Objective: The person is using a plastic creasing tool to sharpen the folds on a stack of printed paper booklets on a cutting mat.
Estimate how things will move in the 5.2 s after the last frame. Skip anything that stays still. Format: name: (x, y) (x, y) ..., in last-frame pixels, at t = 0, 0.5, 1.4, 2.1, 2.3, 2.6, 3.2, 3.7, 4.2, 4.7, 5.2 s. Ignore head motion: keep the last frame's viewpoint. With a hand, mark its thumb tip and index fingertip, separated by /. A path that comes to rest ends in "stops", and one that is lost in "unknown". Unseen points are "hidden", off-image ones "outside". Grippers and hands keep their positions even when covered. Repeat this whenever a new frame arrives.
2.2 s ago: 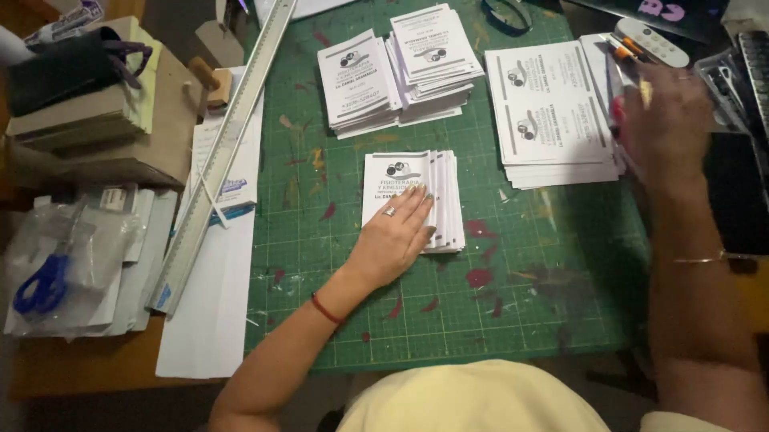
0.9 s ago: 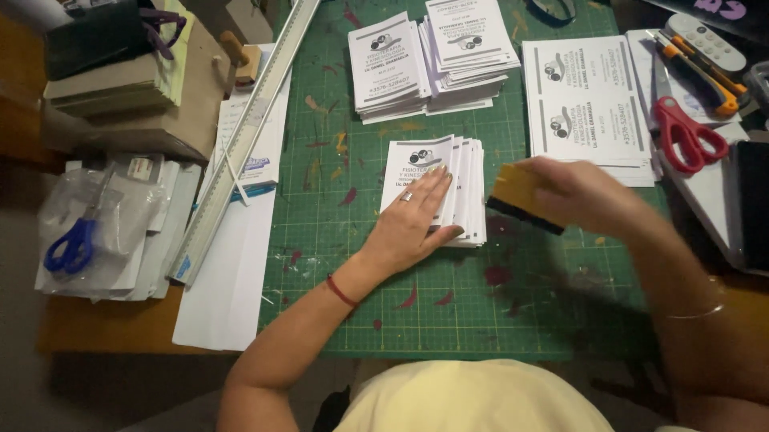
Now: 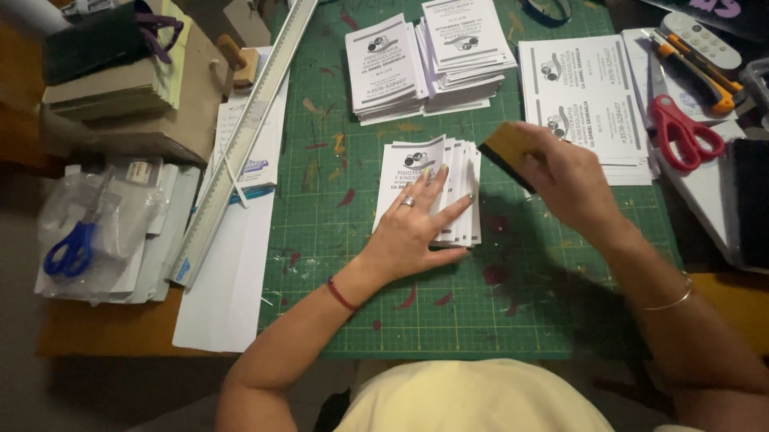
yellow plastic squeegee with black edge: (511, 155) (526, 165) (521, 199) (484, 150) (462, 148) (443, 149) (449, 136) (444, 147) (439, 162) (441, 180) (440, 192)
left hand: (471, 254)/(475, 196) (466, 250)/(467, 200) (463, 252)/(458, 191) (452, 226)/(444, 186) (441, 221)/(444, 188) (435, 212)/(438, 201) (433, 212)/(439, 201) (423, 209)/(426, 170) (419, 206)/(414, 156) (420, 208)/(414, 159) (405, 199)/(414, 164)
right hand: (528, 159)/(516, 127) (541, 164)/(530, 135) (531, 199)/(513, 169) (499, 150)/(488, 117) (468, 145)/(472, 125) (433, 146)/(454, 128) (439, 136)/(467, 125) (431, 147)/(459, 135) (429, 169)/(456, 155) (433, 188)/(460, 174) (434, 195)/(462, 185)

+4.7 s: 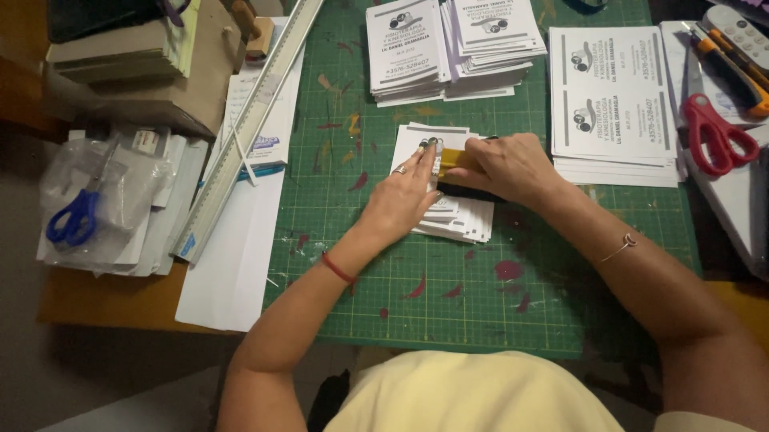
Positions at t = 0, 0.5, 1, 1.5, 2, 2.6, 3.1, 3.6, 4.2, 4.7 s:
yellow plastic squeegee with black edge: (458, 168) (456, 180) (455, 198) (454, 212) (508, 149) (468, 167) (485, 112) (544, 104) (480, 175) (490, 115)
left hand: (434, 195)/(433, 144) (419, 186)/(432, 149) (413, 190)/(433, 150) (426, 190)/(455, 169) (453, 203)/(459, 172) (448, 210)/(437, 151) (453, 206)/(443, 157) (448, 202)/(464, 181) (461, 228)/(445, 156) (465, 223)/(455, 162)
right hand: (449, 175)/(478, 163) (450, 183)/(480, 175) (449, 202)/(476, 192) (445, 216)/(472, 208) (498, 146)/(532, 146) (461, 170)/(492, 160) (474, 113)/(505, 109) (548, 90)/(570, 84) (476, 191)/(493, 165) (489, 125)/(501, 99)

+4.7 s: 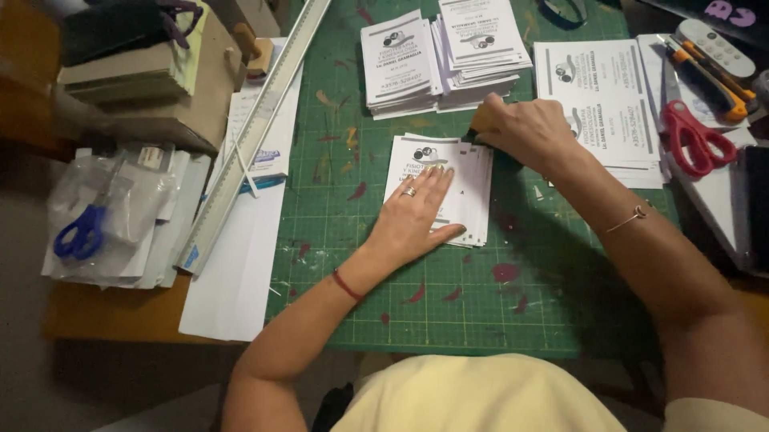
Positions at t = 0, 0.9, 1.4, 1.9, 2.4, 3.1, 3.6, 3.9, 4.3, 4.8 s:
yellow plastic squeegee with black edge: (483, 126) (466, 206) (472, 260) (524, 188) (505, 194) (464, 209) (462, 166) (466, 151) (471, 180) (475, 187)
left hand: (463, 230)/(451, 171) (448, 213)/(449, 176) (451, 214)/(450, 179) (463, 235)/(478, 205) (460, 234)/(469, 204) (459, 243)/(448, 234) (459, 245)/(457, 230) (460, 239)/(463, 225) (455, 237)/(459, 221) (453, 237)/(460, 184)
right hand: (483, 135)/(493, 110) (476, 211)/(465, 205) (476, 259)/(468, 257) (529, 201)/(522, 183) (516, 200)/(501, 186) (481, 220)/(464, 198) (475, 172)/(467, 162) (476, 156)/(464, 146) (487, 190)/(473, 180) (487, 190)/(481, 185)

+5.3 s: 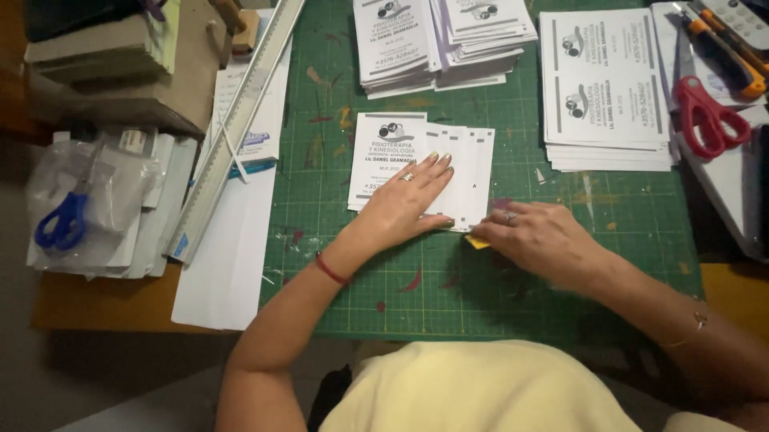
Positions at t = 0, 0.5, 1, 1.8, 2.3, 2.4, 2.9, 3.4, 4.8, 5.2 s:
yellow plastic squeegee with black edge: (478, 241) (533, 175) (526, 175) (522, 174) (472, 214) (470, 210) (469, 138) (475, 150) (473, 194) (424, 198)
fanned stack of printed leaflets: (421, 172) (422, 171) (420, 170) (414, 168) (412, 165) (413, 166) (410, 167) (411, 167) (406, 172) (402, 171)
left hand: (451, 223)/(454, 172) (471, 235)/(485, 206) (470, 236)/(476, 201) (479, 243)/(478, 196) (475, 260)/(459, 238) (474, 260)/(455, 241) (479, 260)/(473, 231) (440, 188)/(447, 162) (434, 200)/(432, 170) (441, 265)/(425, 211)
right hand: (489, 240)/(480, 238) (541, 182)/(532, 166) (537, 180)/(524, 166) (532, 178)/(520, 169) (487, 217)/(472, 204) (484, 216)/(471, 202) (485, 144)/(472, 138) (484, 154)/(479, 148) (487, 203)/(473, 192) (444, 209)/(429, 197)

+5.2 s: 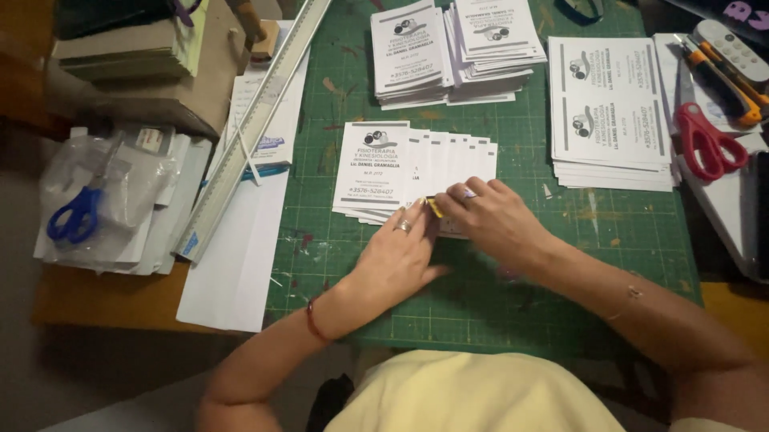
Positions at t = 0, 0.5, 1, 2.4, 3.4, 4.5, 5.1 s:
yellow plastic squeegee with black edge: (436, 208) (431, 167) (448, 127) (422, 153) (400, 125) (400, 187) (417, 160)
left hand: (450, 274)/(437, 220) (441, 269)/(437, 226) (432, 239)/(437, 207) (419, 239)/(397, 195) (412, 244)/(400, 198) (408, 153)/(416, 123) (402, 172)/(422, 152)
right hand: (456, 219)/(442, 206) (449, 175)/(442, 169) (460, 131)/(450, 125) (443, 164)/(427, 159) (417, 127)/(408, 126) (380, 198)/(396, 161) (391, 179)/(425, 147)

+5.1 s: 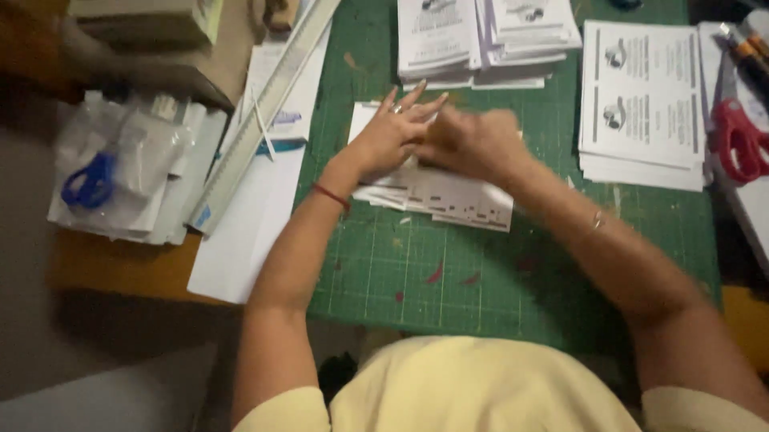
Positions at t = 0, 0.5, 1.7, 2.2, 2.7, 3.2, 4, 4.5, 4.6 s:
yellow plastic squeegee with black edge: (437, 142) (443, 172) (503, 117) (467, 128) (452, 193) (451, 159) (487, 88) (481, 113) (475, 121)
left hand: (419, 154)/(441, 134) (425, 144)/(451, 135) (444, 151)/(450, 146) (442, 150)/(457, 135) (444, 143)/(466, 128) (443, 143)/(459, 104) (441, 144)/(461, 122) (447, 148)/(463, 133) (449, 149)/(456, 140)
right hand: (410, 160)/(446, 129) (429, 181)/(457, 162) (481, 119)/(512, 107) (453, 138)/(480, 120) (435, 205)/(463, 184) (437, 172)/(462, 149) (475, 88)/(504, 81) (464, 126)/(493, 101) (460, 129)/(488, 106)

